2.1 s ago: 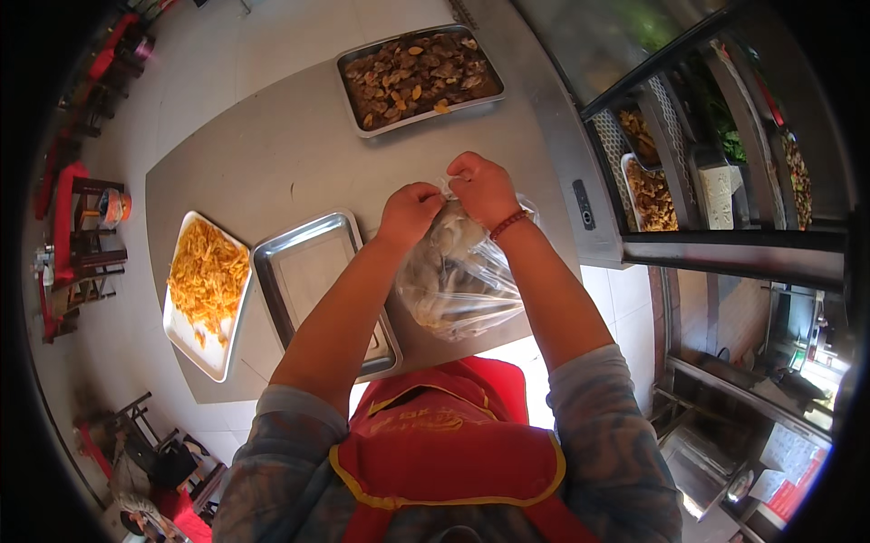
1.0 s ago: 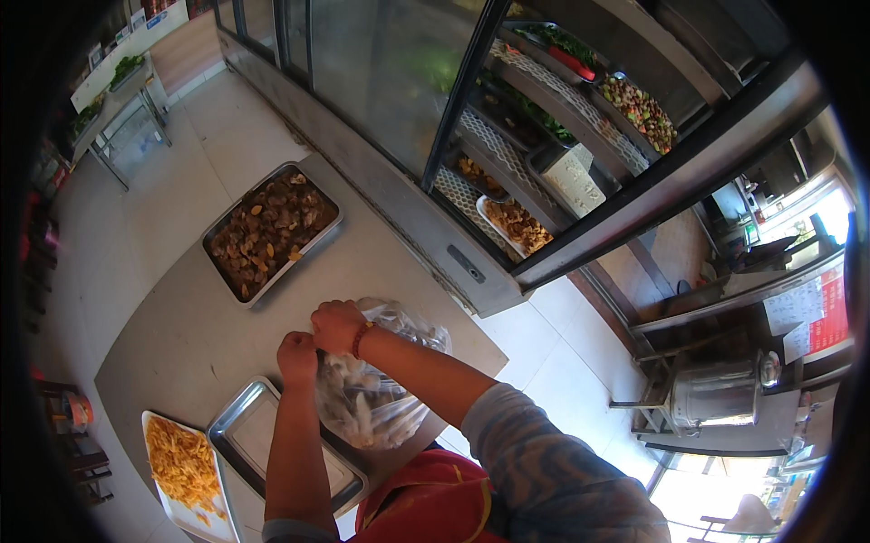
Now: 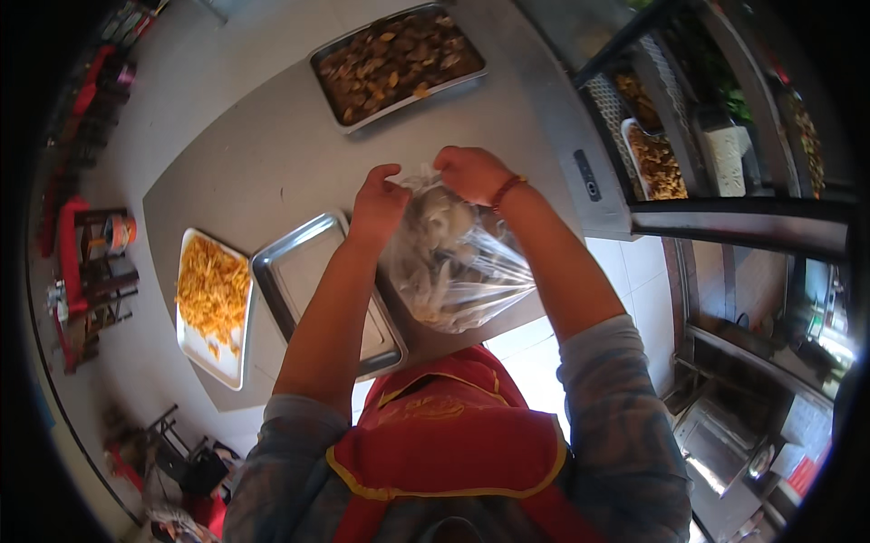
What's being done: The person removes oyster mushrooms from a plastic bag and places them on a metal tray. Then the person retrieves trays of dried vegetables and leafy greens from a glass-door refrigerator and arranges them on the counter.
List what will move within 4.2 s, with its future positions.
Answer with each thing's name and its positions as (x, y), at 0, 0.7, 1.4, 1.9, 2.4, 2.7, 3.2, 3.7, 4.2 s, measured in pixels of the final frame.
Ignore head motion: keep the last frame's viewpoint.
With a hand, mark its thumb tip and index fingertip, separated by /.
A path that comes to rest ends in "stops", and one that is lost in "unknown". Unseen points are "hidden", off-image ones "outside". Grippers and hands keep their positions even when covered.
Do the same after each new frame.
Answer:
clear plastic bag: (455, 258) (460, 241) (454, 263) (458, 262) (427, 260) stops
grey oyster mushroom cluster with small caps: hidden (414, 225) (414, 225) (379, 194) (389, 185) (348, 178) (270, 255) (289, 267) (289, 273)
left hand: (402, 192)/(398, 172) (391, 302)/(397, 296) (414, 307)/(417, 305) (405, 334)/(410, 330) (372, 182)/(384, 187) (364, 187)/(349, 175) (295, 287)/(267, 252) (310, 300)/(294, 278) (303, 320)/(280, 300)
right hand: (444, 174)/(440, 170) (441, 272)/(422, 266) (521, 234)/(522, 228) (422, 222)/(434, 198) (400, 181)/(434, 162) (386, 176)/(415, 160) (308, 262)/(301, 254) (324, 268)/(323, 261) (350, 276)/(346, 269)

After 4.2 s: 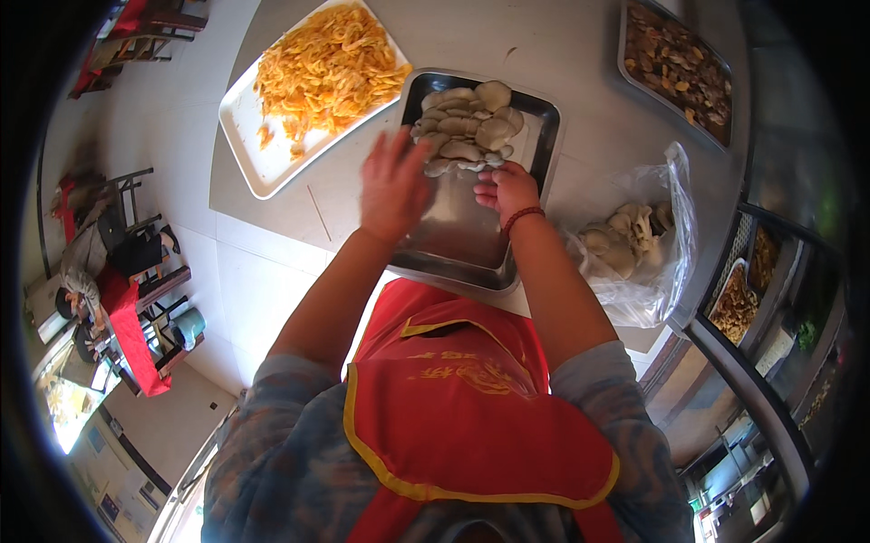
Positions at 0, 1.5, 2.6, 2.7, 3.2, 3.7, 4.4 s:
clear plastic bag: (632, 247) (625, 269) (630, 264) (630, 264) (628, 264) (633, 277) (620, 280)
oyster mushroom cluster with rounded caps: (608, 251) (608, 251) (605, 247) (599, 243) (606, 244) (623, 281) (626, 285)
thin wooden toothpick: (318, 213) (310, 232) (528, 251) (546, 243) (530, 288) (524, 255) hidden
left hand: (424, 180)/(425, 141) (312, 234)/(315, 229) (548, 271)/(536, 271) (565, 260)/(555, 264) (537, 306)/(530, 311) (542, 275)/(530, 282) (534, 242)/(536, 246)
right hand: (494, 175)/(491, 164) (569, 349)/(570, 347) (577, 260)/(633, 242) (574, 258)/(629, 236) (586, 249)/(627, 236) (600, 290)/(638, 282) (610, 297)/(647, 293)

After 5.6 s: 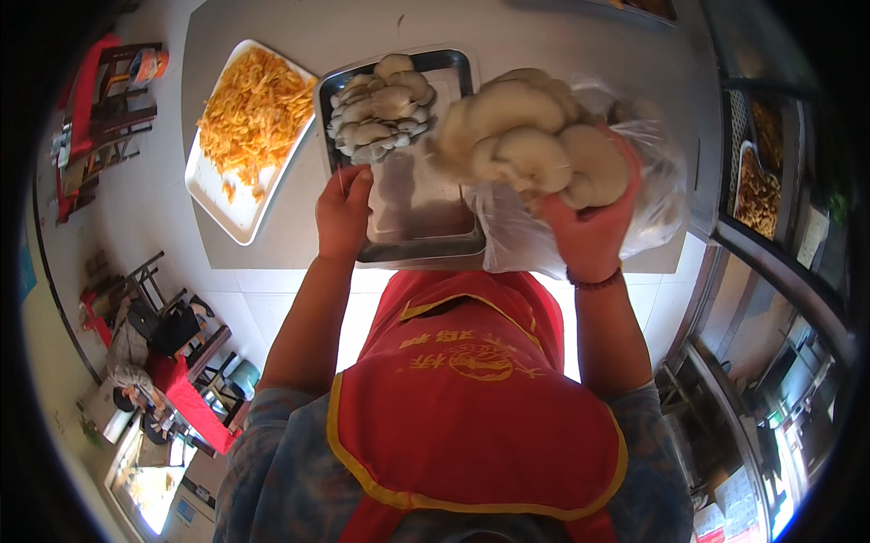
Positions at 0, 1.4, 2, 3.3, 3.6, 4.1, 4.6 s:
grey oyster mushroom cluster with small caps: (381, 109) (358, 111) (356, 94) (362, 89) stops
oyster mushroom cluster with rounded caps: (527, 140) (352, 189) (343, 166) (358, 172) stops
thin wooden toothpick: (340, 181) (313, 210) (314, 199) (544, 256) (555, 279) hidden hidden
left hand: (371, 176)/(367, 172) (342, 208)/(334, 200) (341, 196)/(334, 192) (544, 260)/(552, 229) (545, 287)/(553, 256) (537, 268)/(538, 250) (543, 255)/(541, 237)
right hand: (533, 187)/(598, 127) (386, 92)/(392, 85) (400, 63)/(402, 63) (595, 259)/(599, 258) (645, 244)/(664, 222) (628, 155)/(636, 156) (612, 153)/(629, 149)

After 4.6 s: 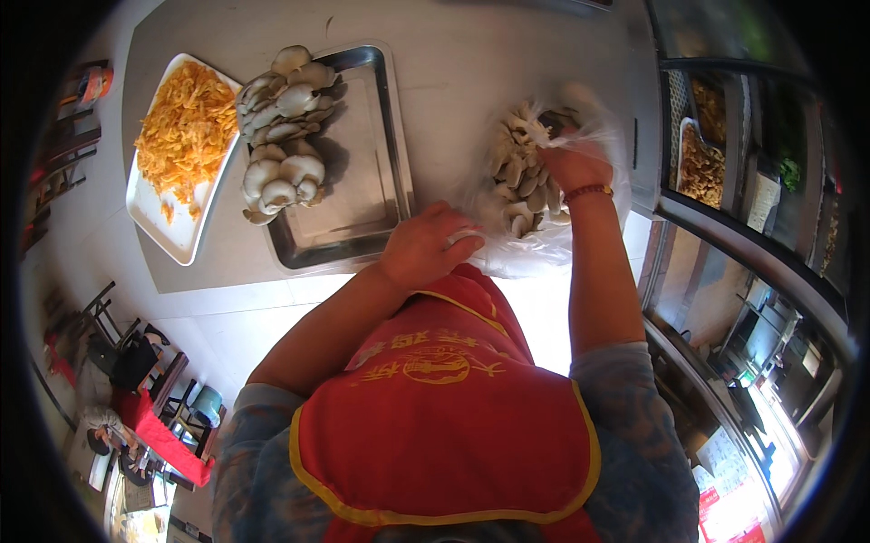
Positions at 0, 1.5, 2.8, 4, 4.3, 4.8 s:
beige layered oyster mushroom cluster: (527, 147) (366, 111) (356, 81) (349, 125) (362, 125) (343, 99)
thin wooden toothpick: hidden (297, 88) (332, 114) (270, 102) (259, 98) (238, 102)
left hand: (476, 245)/(473, 227) (293, 100)/(298, 83) (349, 126)/(328, 82) (278, 109)/(279, 73) (268, 106)/(267, 81) (255, 107)/(251, 92)
right hand: (542, 138)/(560, 133) (405, 102)/(395, 102) (367, 113)/(369, 102) (375, 121)/(363, 100) (407, 124)/(408, 101) (362, 109)/(375, 97)

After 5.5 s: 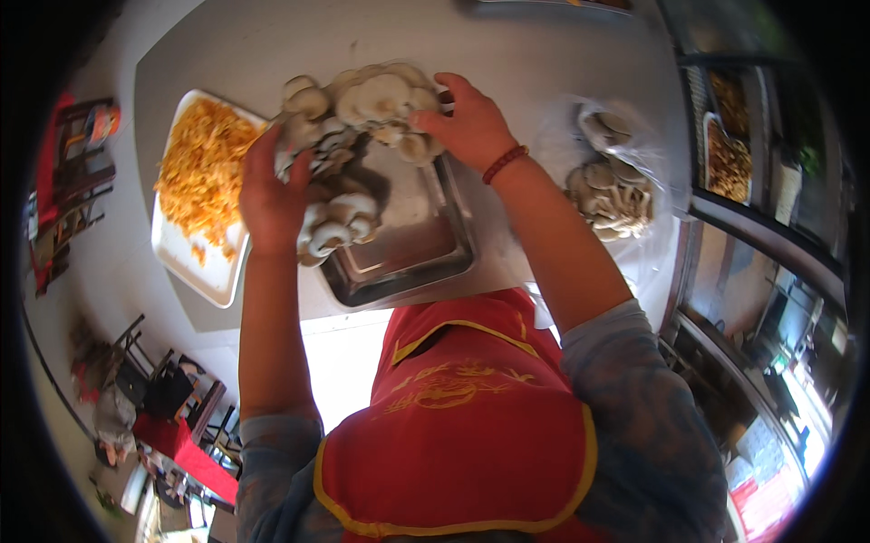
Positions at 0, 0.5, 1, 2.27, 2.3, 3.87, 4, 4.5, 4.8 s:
clear plastic bag: (608, 183) (615, 194) (596, 212) (605, 210) (606, 210) (621, 176) stops
long-stemmed oyster mushroom cluster: (612, 197) (612, 197) (612, 197) (605, 196) (607, 197) (620, 229) (593, 238) (563, 254) (508, 261)
left hand: (305, 153)/(282, 128) (494, 280)/(495, 256) (526, 296)/(538, 273) (543, 308)/(546, 301) (543, 308)/(546, 300) (494, 178)/(493, 168) (509, 164)/(504, 164) (482, 204)/(482, 205) (442, 221)/(442, 226)
right hand: (417, 113)/(435, 91) (692, 146)/(693, 140) (599, 275)/(599, 270) (619, 229)/(632, 217) (619, 230)/(626, 215) (658, 245)/(650, 218) (629, 254)/(619, 233) (608, 266)/(591, 246) (558, 276)/(531, 262)

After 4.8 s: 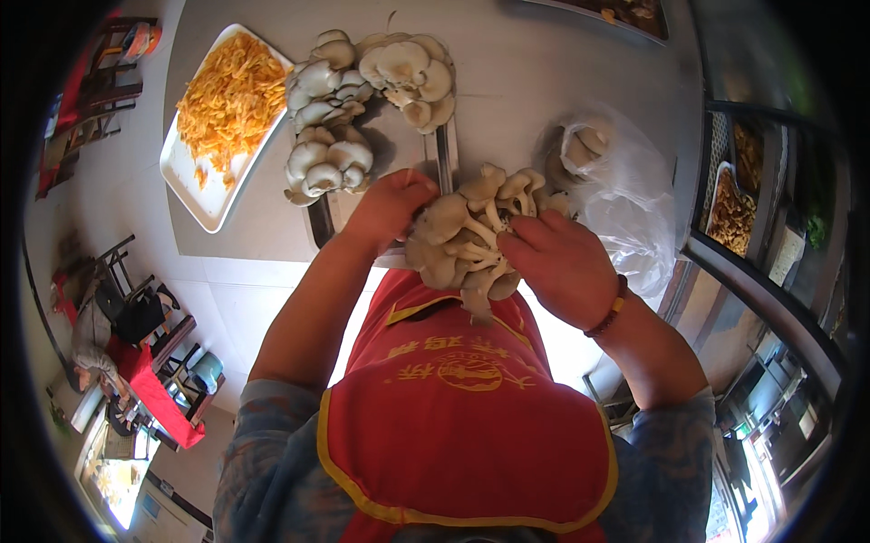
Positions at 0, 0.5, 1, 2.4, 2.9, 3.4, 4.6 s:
clear plastic bag: (614, 201) (614, 201) (614, 201) (593, 206) (572, 215) (570, 209) (581, 209)
long-stemmed oyster mushroom cluster: (483, 233) (409, 151) (411, 109) (394, 138) stops
small oyster mushroom cluster: (563, 227) (563, 227) (563, 227) (567, 231) (553, 243) (537, 237) (571, 247)
left hand: (433, 190)/(433, 196) (361, 199)/(366, 172) (347, 188)/(338, 166) (529, 293)/(559, 261) (477, 278)/(472, 270) (516, 245)/(500, 214) (533, 264)/(535, 235)
right hand: (531, 263)/(506, 242) (450, 203)/(437, 169) (406, 159)/(416, 137) (570, 275)/(594, 240) (566, 264)/(582, 245) (538, 267)/(566, 220) (585, 243)/(581, 229)

